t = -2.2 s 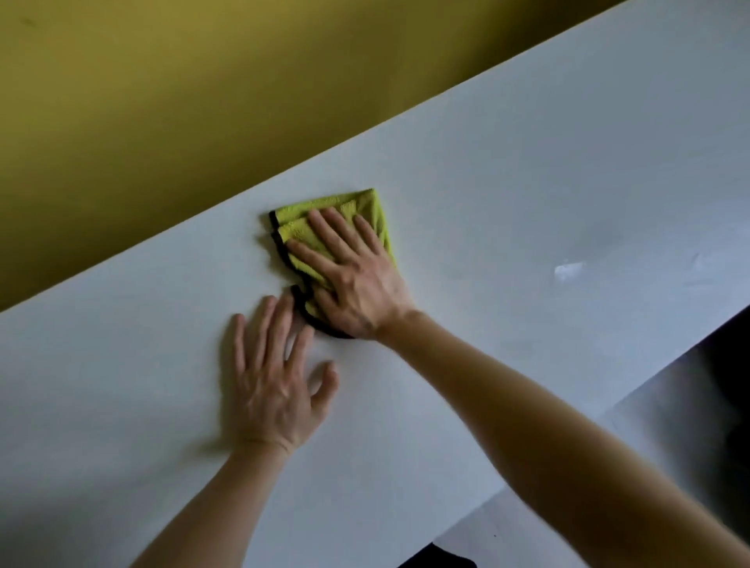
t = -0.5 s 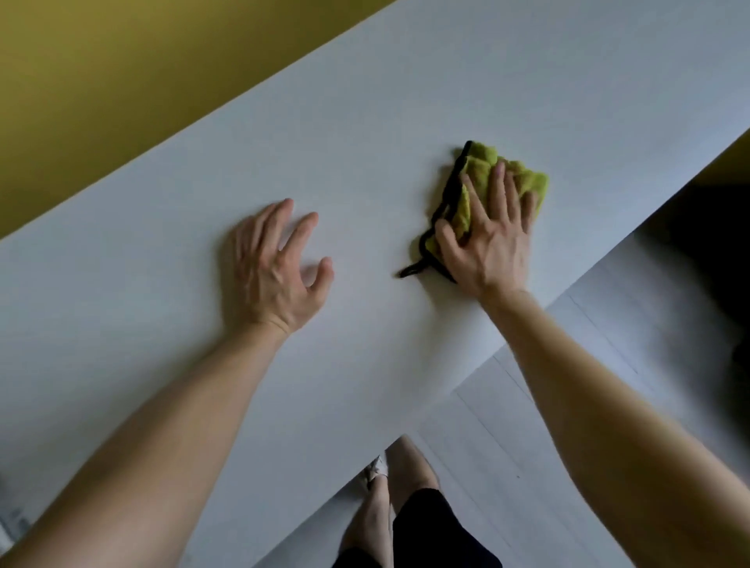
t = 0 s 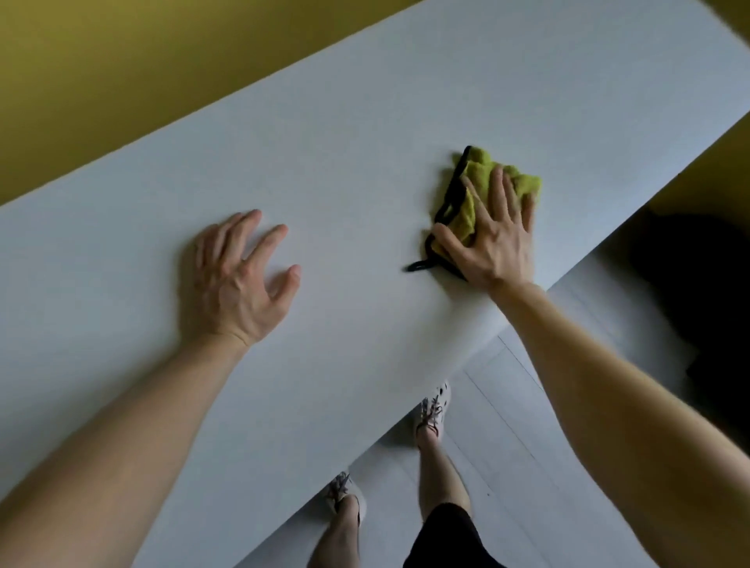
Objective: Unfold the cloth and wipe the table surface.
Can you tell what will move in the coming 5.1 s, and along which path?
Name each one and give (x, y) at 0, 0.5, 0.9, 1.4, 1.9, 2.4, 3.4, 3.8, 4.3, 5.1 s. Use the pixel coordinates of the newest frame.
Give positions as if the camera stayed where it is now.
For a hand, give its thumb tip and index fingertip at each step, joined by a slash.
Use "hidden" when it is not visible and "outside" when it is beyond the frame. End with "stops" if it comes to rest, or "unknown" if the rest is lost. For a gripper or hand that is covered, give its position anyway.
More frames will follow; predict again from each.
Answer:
yellow-green cloth with black trim: (482, 208) (513, 150) (469, 186) (453, 189) (369, 121) (309, 99) outside (419, 40) (438, 89) outside
left hand: (293, 259)/(277, 223) (310, 252)/(276, 231) (366, 187)/(344, 146) (364, 189)/(341, 149) (359, 194)/(329, 162) (359, 200)/(327, 165) (363, 189)/(336, 167) (441, 156)/(415, 135) (444, 157)/(414, 141) (441, 151)/(417, 129)
right hand: (432, 221)/(468, 173) (472, 163)/(497, 123) (466, 223)/(445, 169) (462, 231)/(426, 185) (369, 156)/(338, 117) (294, 133)/(262, 98) (478, 20)/outside (417, 68)/(395, 32) (427, 119)/(404, 95) (508, 23)/outside

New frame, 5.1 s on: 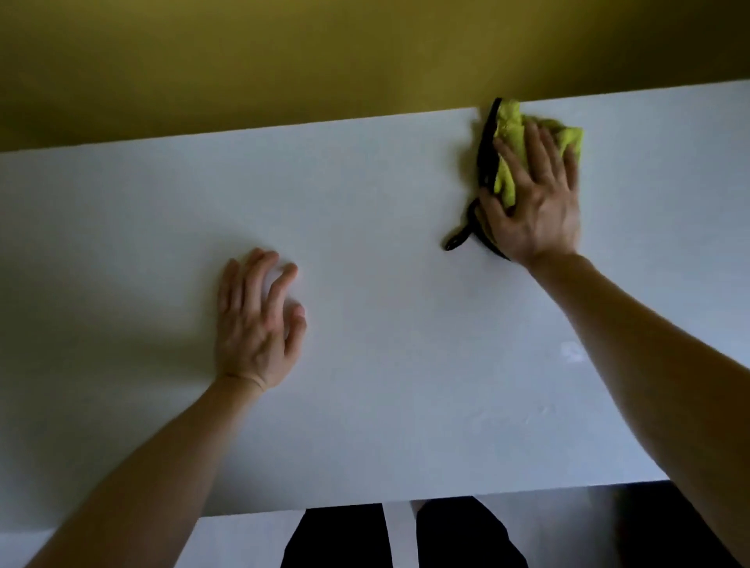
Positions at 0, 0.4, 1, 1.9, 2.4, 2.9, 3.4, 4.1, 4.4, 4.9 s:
yellow-green cloth with black trim: (526, 170) (386, 264) (401, 285) (242, 343) (297, 368) (316, 421) (490, 404) (486, 396) (682, 392) (498, 307)
left hand: (293, 302)/(286, 264) (292, 297)/(285, 262) (239, 414)/(222, 308) (174, 457)/(136, 333) (177, 455)/(135, 334) (292, 389)/(306, 353) (389, 400)/(432, 316) (424, 406)/(456, 300) (442, 419)/(456, 296) (389, 402)/(374, 275)
right hand: (481, 190)/(502, 136) (364, 298)/(359, 235) (371, 301)/(383, 245) (238, 388)/(212, 336) (280, 414)/(266, 355) (277, 467)/(274, 403) (421, 405)/(470, 362) (429, 411)/(463, 358) (627, 394)/(672, 351) (467, 334)/(468, 281)

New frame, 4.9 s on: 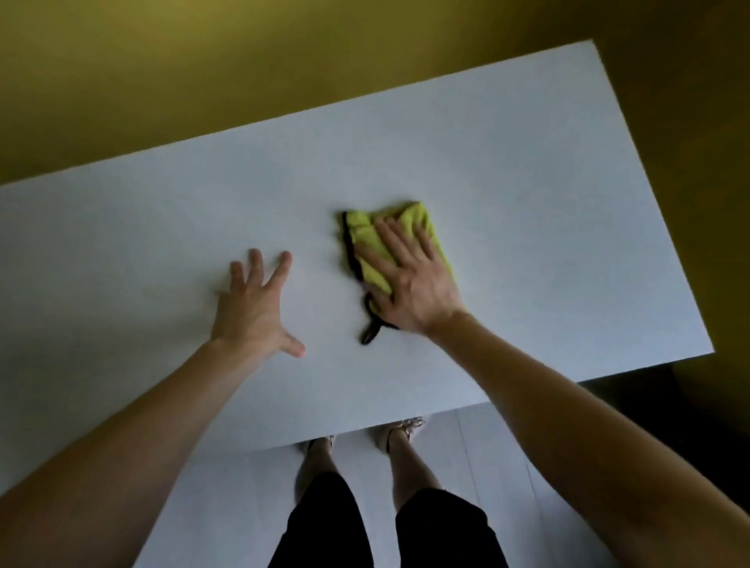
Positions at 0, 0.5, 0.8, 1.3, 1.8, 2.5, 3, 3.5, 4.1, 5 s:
yellow-green cloth with black trim: (393, 258) (370, 281) (437, 186) (545, 114) (583, 82) (551, 112) (548, 111) (561, 92) (567, 128) (501, 321)
left hand: (311, 353)/(284, 245) (312, 355)/(283, 245) (321, 276)/(298, 213) (413, 234)/(388, 133) (417, 230)/(387, 129) (429, 241)/(404, 145) (466, 280)/(432, 160) (463, 278)/(432, 159) (483, 333)/(446, 217) (461, 401)/(424, 290)
right hand: (370, 284)/(363, 238) (363, 318)/(339, 271) (400, 210)/(407, 163) (501, 131)/(532, 97) (549, 97)/(575, 62) (517, 145)/(518, 99) (514, 148)/(509, 103) (529, 127)/(525, 83) (527, 165)/(538, 117) (495, 363)/(470, 310)

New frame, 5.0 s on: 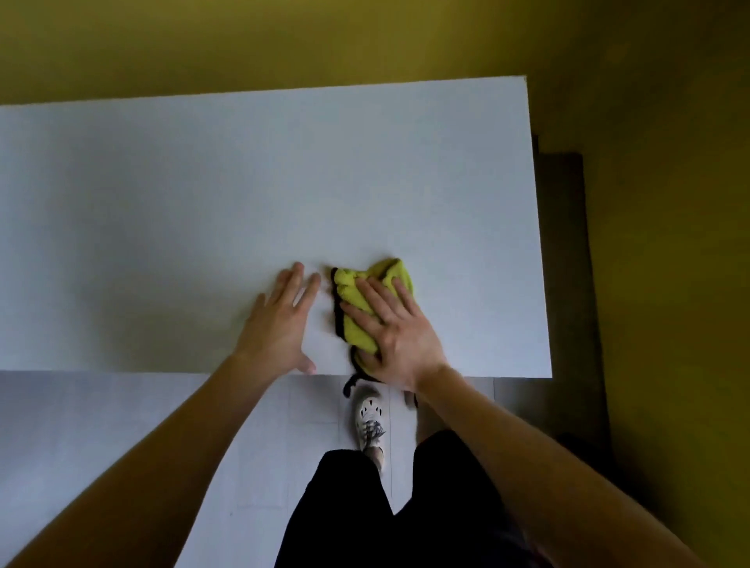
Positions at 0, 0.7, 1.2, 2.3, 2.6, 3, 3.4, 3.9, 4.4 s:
yellow-green cloth with black trim: (374, 312) (469, 317) (506, 144) (512, 218) (503, 97) (501, 158) (505, 184) (503, 138) (504, 173)
left hand: (321, 374)/(312, 268) (351, 327)/(337, 277) (408, 252)/(430, 146) (407, 256)/(431, 145) (404, 257)/(430, 147) (405, 256)/(432, 146) (408, 256)/(434, 143) (406, 255)/(433, 144) (404, 251)/(433, 146)
right hand: (358, 347)/(349, 296) (438, 333)/(452, 287) (473, 155)/(493, 114) (480, 234)/(511, 193) (488, 95)/(522, 76) (499, 148)/(525, 131) (513, 177)/(542, 163) (508, 133)/(537, 121) (504, 159)/(539, 142)

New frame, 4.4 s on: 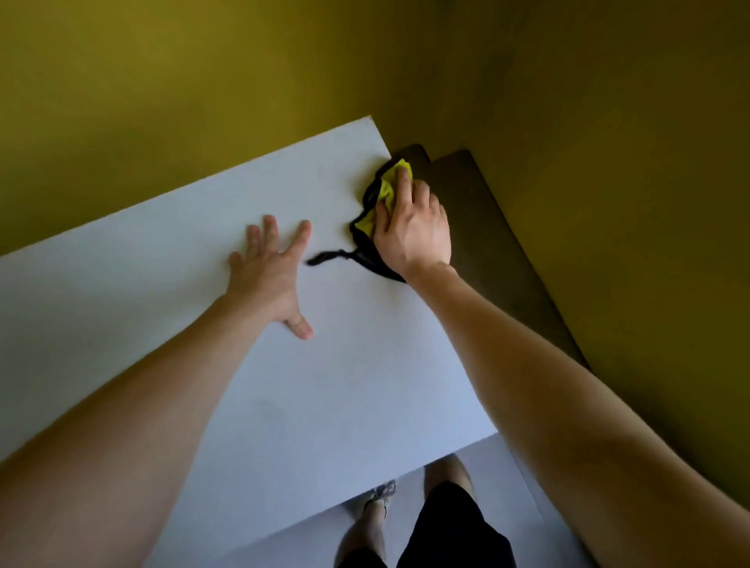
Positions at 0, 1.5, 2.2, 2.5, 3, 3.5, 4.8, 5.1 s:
yellow-green cloth with black trim: (388, 213) (389, 203) (226, 195) (342, 148) (245, 188) (199, 204) (191, 205) (10, 281)
left hand: (316, 336)/(302, 214) (293, 362)/(295, 326) (245, 299)/(221, 262) (247, 300)/(224, 262) (246, 300)/(222, 263) (132, 321)/(128, 303) outside outside
right hand: (381, 202)/(409, 171) (386, 187)/(407, 159) (185, 188)/(199, 177) (321, 129)/(335, 115) (212, 178)/(223, 158) (159, 200)/(188, 185) (160, 199)/(196, 194) outside

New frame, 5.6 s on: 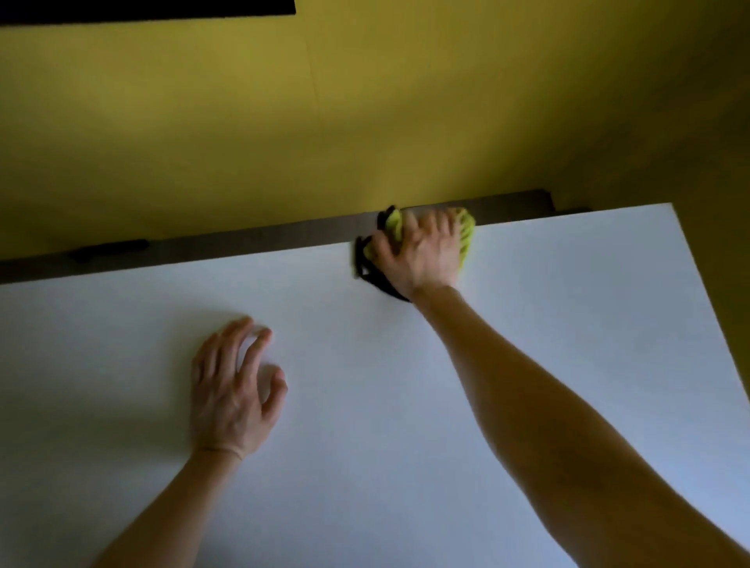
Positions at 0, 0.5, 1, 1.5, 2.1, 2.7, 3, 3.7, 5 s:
yellow-green cloth with black trim: (416, 248) (478, 245) (347, 257) (351, 256) (85, 293) (2, 302) (163, 275) (100, 279) outside
left hand: (272, 365)/(261, 329) (274, 365)/(263, 329) (275, 361)/(264, 324) (245, 368)/(248, 352) outside outside outside outside outside
right hand: (384, 235)/(412, 234) (452, 230)/(471, 213) (314, 244)/(335, 232) (319, 240)/(351, 234) (30, 289)/(74, 268) outside (123, 261)/(170, 261) (56, 266)/(100, 265) outside

